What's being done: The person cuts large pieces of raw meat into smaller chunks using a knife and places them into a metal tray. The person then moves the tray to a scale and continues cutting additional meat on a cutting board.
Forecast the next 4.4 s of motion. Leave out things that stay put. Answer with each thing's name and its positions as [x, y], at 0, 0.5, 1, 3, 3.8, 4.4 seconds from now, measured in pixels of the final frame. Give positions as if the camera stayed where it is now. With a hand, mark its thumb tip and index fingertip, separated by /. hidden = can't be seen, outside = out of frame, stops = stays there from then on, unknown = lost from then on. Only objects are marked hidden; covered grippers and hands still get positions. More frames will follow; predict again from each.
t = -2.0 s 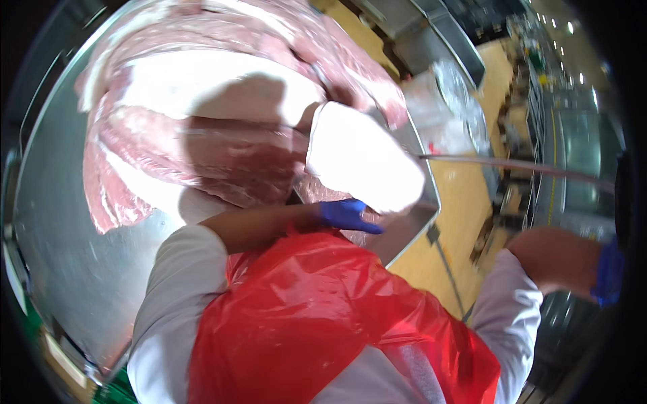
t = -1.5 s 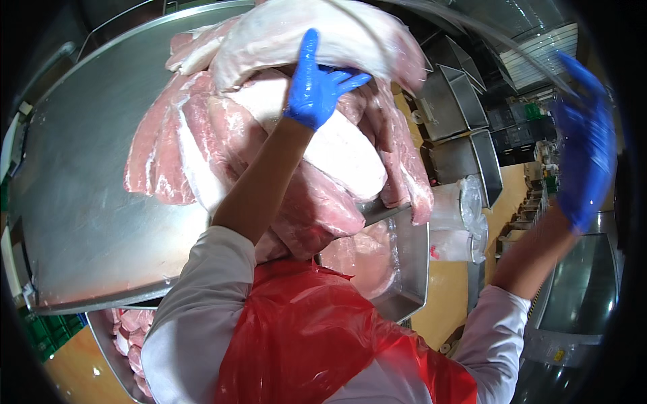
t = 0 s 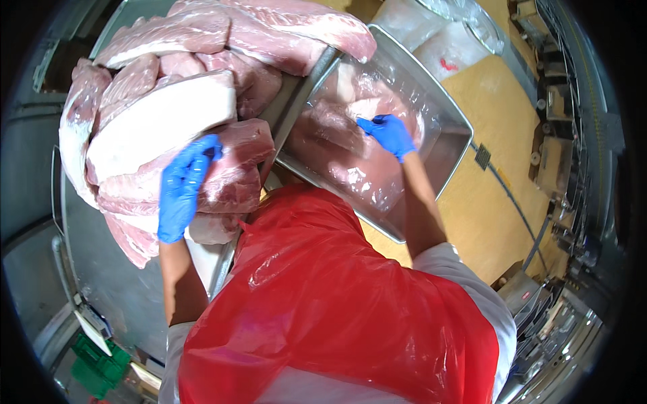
long metal meat hook: [368, 119] [271, 84] hidden outside [55, 143] [42, 170]
long pink pork loin: [349, 119] [264, 138] [81, 135] [94, 156] stops
narrow pork loin with fat strip: hidden hidden hidden [122, 251] [48, 143] [87, 240]
left hand: [208, 157]/[216, 143] [353, 183]/[371, 130] [103, 134]/[113, 109] [348, 210]/[349, 182] [29, 119]/[32, 109] [86, 252]/[86, 245]

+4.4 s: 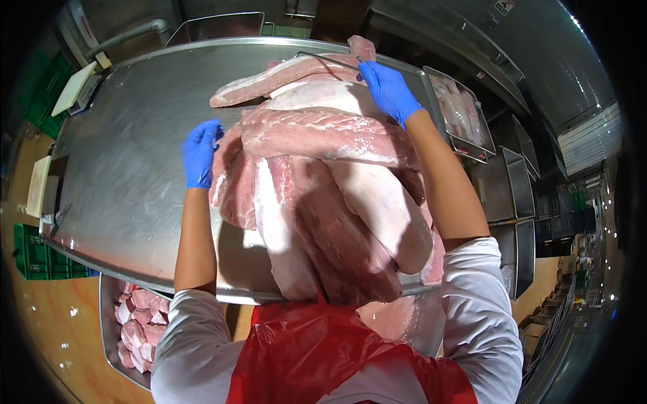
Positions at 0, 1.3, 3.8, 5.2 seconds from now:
long metal meat hook: [334, 62] [492, 304] [547, 123] [470, 178]
left hand: [217, 125]/[223, 122] [398, 209]/[406, 199] [423, 119]/[440, 118] [454, 152]/[452, 119]
right hand: [360, 69]/[360, 74] [450, 310]/[455, 305] unknown

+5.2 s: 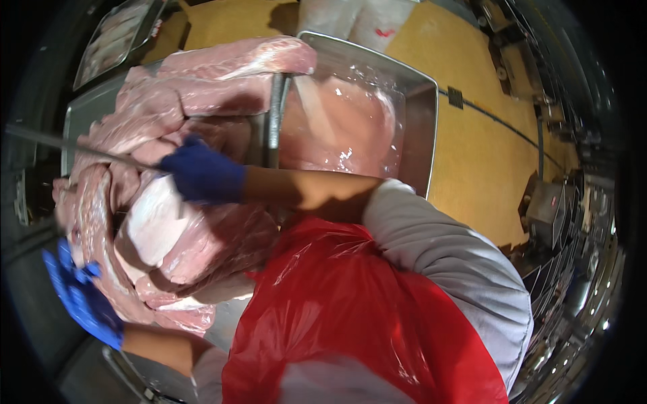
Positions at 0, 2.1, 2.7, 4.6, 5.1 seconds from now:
long metal meat hook: [91, 151] hidden [81, 257] hidden hidden
lean pink pork loin: hidden hidden hidden [345, 165] [47, 108]
left hand: [68, 284]/[52, 251] [46, 234]/[51, 213] [59, 260]/[60, 253] [292, 127]/[336, 104] [17, 239]/[21, 220]

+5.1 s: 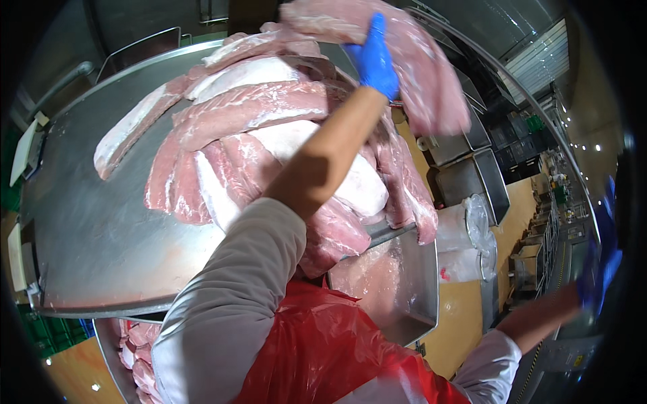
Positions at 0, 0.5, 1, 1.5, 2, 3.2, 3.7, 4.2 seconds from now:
long metal meat hook: hidden [290, 84] [412, 252] [461, 346] [353, 288] [400, 294] hidden hidden
lean pink pork loin: [399, 50] [260, 45] [260, 45] hidden hidden hidden hidden hidden
large fat-covered pork loin: hidden hidden hidden hidden [360, 268] [371, 289] [445, 248] [346, 32]
left hand: [369, 20]/[358, 19] [296, 68]/[298, 80] [375, 181]/[390, 167] [337, 181]/[338, 179] [313, 193]/[314, 188] [342, 257]/[345, 253] [438, 289]/[447, 277] [368, 32]/[372, 32]

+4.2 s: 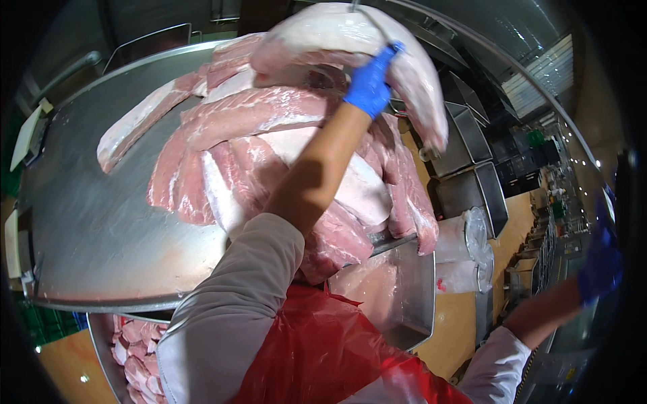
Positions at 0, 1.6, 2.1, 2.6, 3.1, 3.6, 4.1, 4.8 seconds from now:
long metal meat hook: hidden [373, 275] [419, 268] [412, 218] outside [176, 141] [181, 172] [373, 278]
large fat-covered pork loin: [364, 45] [263, 44] stops
thick fat-covered pork loin: hidden [382, 259] [390, 269] [445, 250] [272, 89] [168, 166] [169, 183] hidden
left hand: [389, 52]/[392, 51] [322, 205]/[324, 196] [306, 233]/[312, 226] [415, 296]/[420, 254] [254, 72]/[264, 64] [158, 160]/[148, 153] [167, 129]/[168, 126] [320, 193]/[331, 168]

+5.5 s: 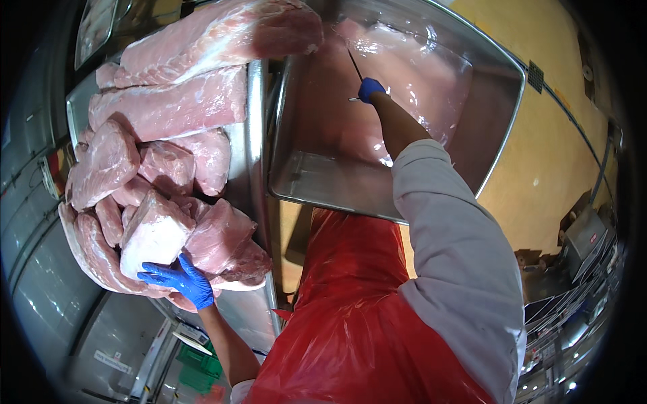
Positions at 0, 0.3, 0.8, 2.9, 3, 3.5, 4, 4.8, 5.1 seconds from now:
long metal meat hook: [356, 67] [390, 111] [381, 161] [123, 385] [136, 366] [179, 290] [349, 173] [392, 151] [401, 171]
pink and white pork loin: hidden hidden hidden [120, 316] [129, 303] [154, 295] hidden hidden hidden
left hand: [181, 251]/[145, 262] [202, 240]/[158, 248] [191, 237]/[150, 249] [115, 311]/[105, 297] [125, 294]/[115, 280] [166, 288]/[164, 281] [173, 288]/[147, 286] [173, 248]/[132, 261] [176, 247]/[134, 262]
right hand: [361, 94]/[363, 90] [394, 151]/[393, 144] [400, 209]/[403, 206] outside/[113, 398] [132, 379]/[122, 369] [199, 289]/[194, 287] [329, 246]/[325, 241] [391, 187]/[394, 182] [410, 205]/[407, 191]

